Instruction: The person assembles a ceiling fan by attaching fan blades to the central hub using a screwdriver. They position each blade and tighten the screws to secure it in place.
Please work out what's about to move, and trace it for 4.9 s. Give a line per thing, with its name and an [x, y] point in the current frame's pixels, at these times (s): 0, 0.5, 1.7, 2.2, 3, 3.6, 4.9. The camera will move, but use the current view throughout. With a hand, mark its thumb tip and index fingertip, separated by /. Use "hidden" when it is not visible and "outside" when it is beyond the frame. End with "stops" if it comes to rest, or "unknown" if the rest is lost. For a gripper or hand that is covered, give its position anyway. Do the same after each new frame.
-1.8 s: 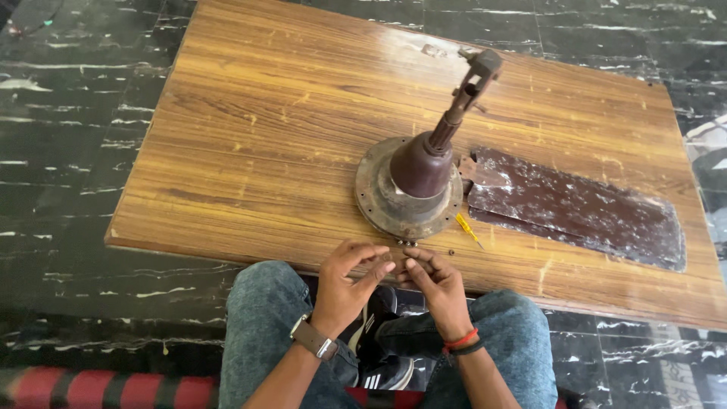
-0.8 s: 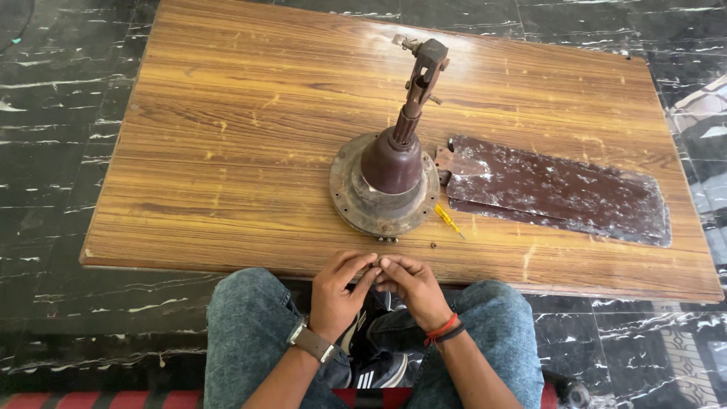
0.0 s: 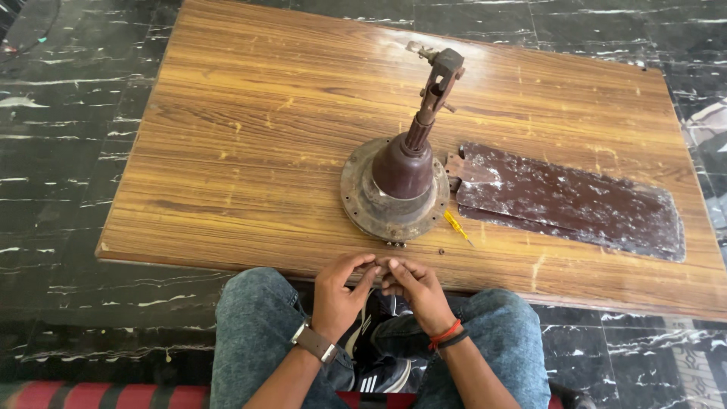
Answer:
small dark nut: [441, 251] [441, 251] [441, 251] [441, 251] [441, 251] hidden [435, 234]
small metal bolt: [383, 265] [384, 268] [458, 195] [455, 137] [451, 126] [447, 123] hidden
left hand: [377, 269]/[371, 256] [379, 275]/[378, 262] [399, 274]/[393, 255] [436, 122]/[418, 84] [441, 114]/[437, 91] [434, 108]/[431, 104] [446, 119]/[438, 109]
right hand: [396, 264]/[380, 264] [390, 268]/[382, 267] [466, 208]/[461, 193] [464, 144]/[467, 128] [456, 134]/[464, 117] [446, 130]/[455, 114] [430, 240]/[430, 239]

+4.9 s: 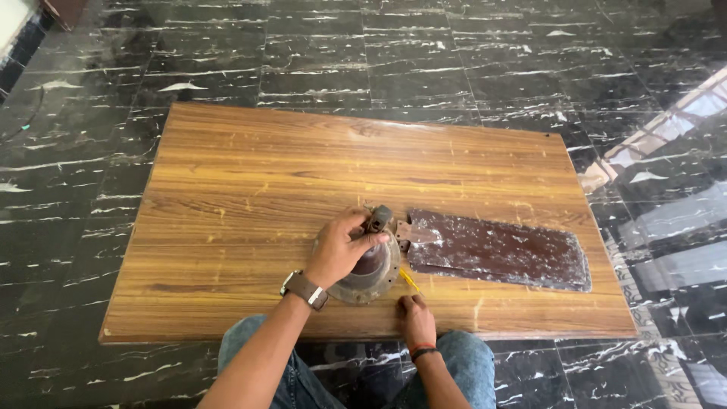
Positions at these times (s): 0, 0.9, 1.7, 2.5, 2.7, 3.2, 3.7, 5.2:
small dark nut: [401, 301] [392, 234] [391, 233] [396, 229] [395, 228] hidden hidden hidden
left hand: [387, 240]/[382, 226] [385, 240]/[380, 225] [382, 232]/[373, 211] stops
right hand: [399, 304]/[399, 303] [393, 245]/[397, 232] [395, 243]/[400, 228] [402, 230]/[388, 241] [402, 234]/[385, 247] [389, 258]/[386, 240] [389, 259]/[393, 234] [396, 258]/[402, 227]

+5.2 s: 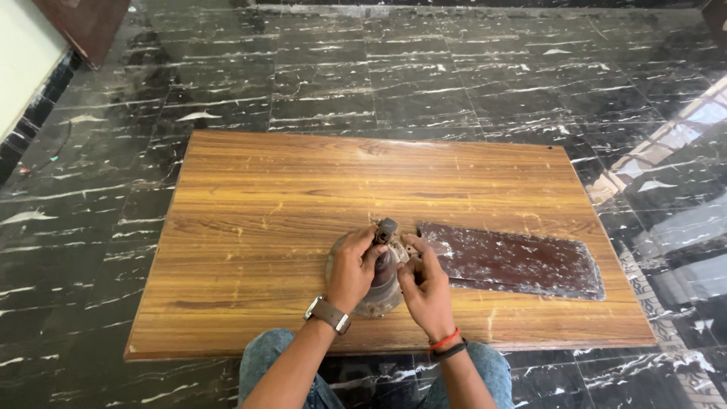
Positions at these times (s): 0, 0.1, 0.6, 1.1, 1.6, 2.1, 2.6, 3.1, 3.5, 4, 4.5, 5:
right hand: [402, 269]/[407, 239] [396, 273]/[399, 244] [398, 270]/[400, 241] [402, 263]/[404, 234] [401, 267]/[403, 238] [389, 280]/[387, 254] [391, 275]/[388, 247] [394, 273]/[397, 242] [398, 269]/[401, 238] [397, 274]/[402, 239] [391, 277]/[388, 252] [389, 277]/[385, 254]

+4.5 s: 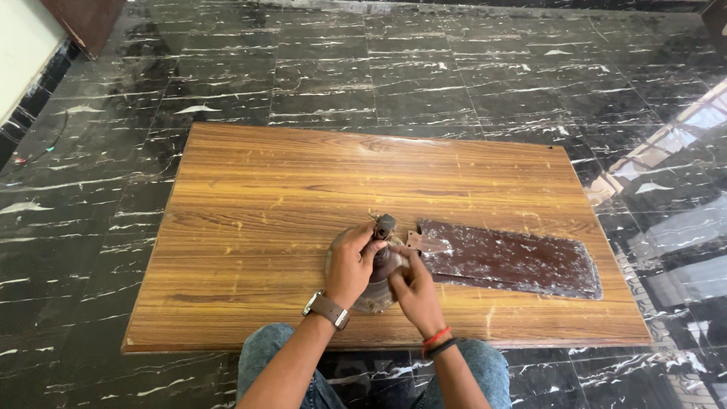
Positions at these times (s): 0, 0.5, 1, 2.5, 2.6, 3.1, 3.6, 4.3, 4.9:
ceiling fan motor hub with downrod: [377, 270] [377, 270] [377, 270] [377, 270] [377, 270] [377, 270] [384, 261] [371, 236] [368, 236]
left hand: [385, 242]/[378, 220] [386, 240]/[376, 220] [383, 240]/[378, 223] [377, 228]/[376, 222] [379, 228]/[376, 221] [402, 230]/[379, 184] [416, 221]/[412, 202] [402, 183]/[398, 168] [387, 179]/[380, 164]
right hand: [392, 273]/[390, 248] [390, 272]/[387, 250] [398, 255]/[404, 232] [393, 240]/[399, 238] [394, 241]/[400, 236] [406, 308]/[411, 304] [396, 299]/[397, 296] [386, 269]/[384, 267] [418, 265]/[414, 267]

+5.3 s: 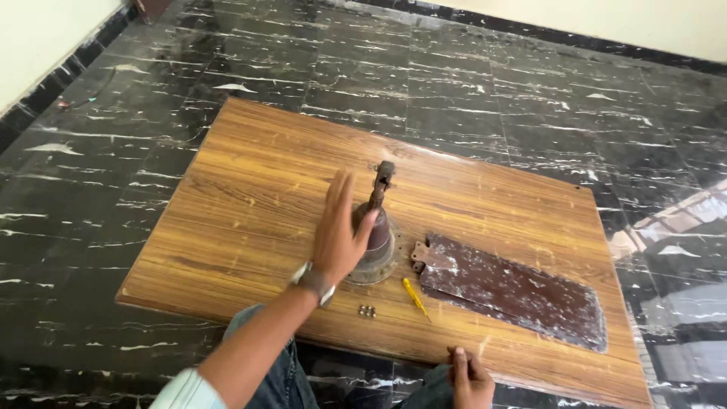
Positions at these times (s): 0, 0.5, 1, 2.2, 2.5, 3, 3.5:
yellow screwdriver: [415, 297] [415, 297] [415, 297] [415, 297] [410, 292] [433, 302] [418, 303]
left hand: [374, 214]/[350, 175] [343, 327]/[337, 305] [454, 206]/[446, 169] [444, 171]/[426, 160] [419, 144]/[419, 141] [426, 141]/[423, 153] [435, 135]/[431, 151]
right hand: [459, 350]/[450, 348] [416, 310]/[418, 311] [409, 304]/[418, 295] [413, 305]/[420, 296] [413, 306]/[420, 298] [419, 297]/[424, 291] [428, 294]/[410, 293]

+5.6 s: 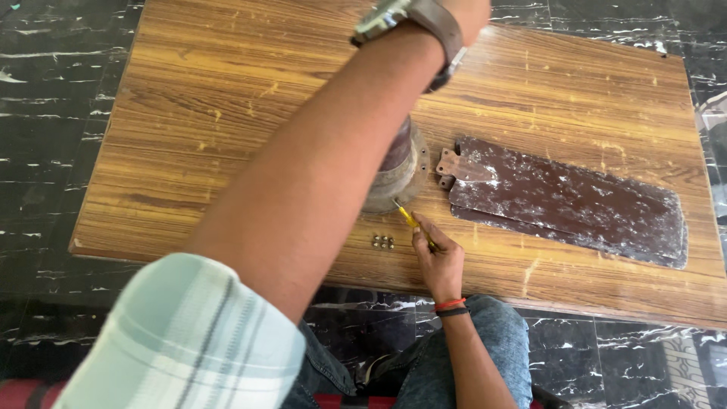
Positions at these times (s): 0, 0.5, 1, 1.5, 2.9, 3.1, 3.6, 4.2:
yellow screwdriver: [409, 219] [409, 221] [417, 207] [413, 211] [443, 192] [446, 198] [441, 192] [433, 202]
worn brown fan blade: [566, 199] [566, 199] [566, 199] [566, 199] [566, 199] [566, 199] [566, 199] [548, 192]
right hand: [417, 231]/[418, 214] [414, 232]/[414, 214] [422, 227]/[422, 209] [422, 226]/[424, 207] [443, 206]/[444, 205] [443, 203]/[451, 200] [442, 205]/[433, 200] [436, 219]/[428, 216]

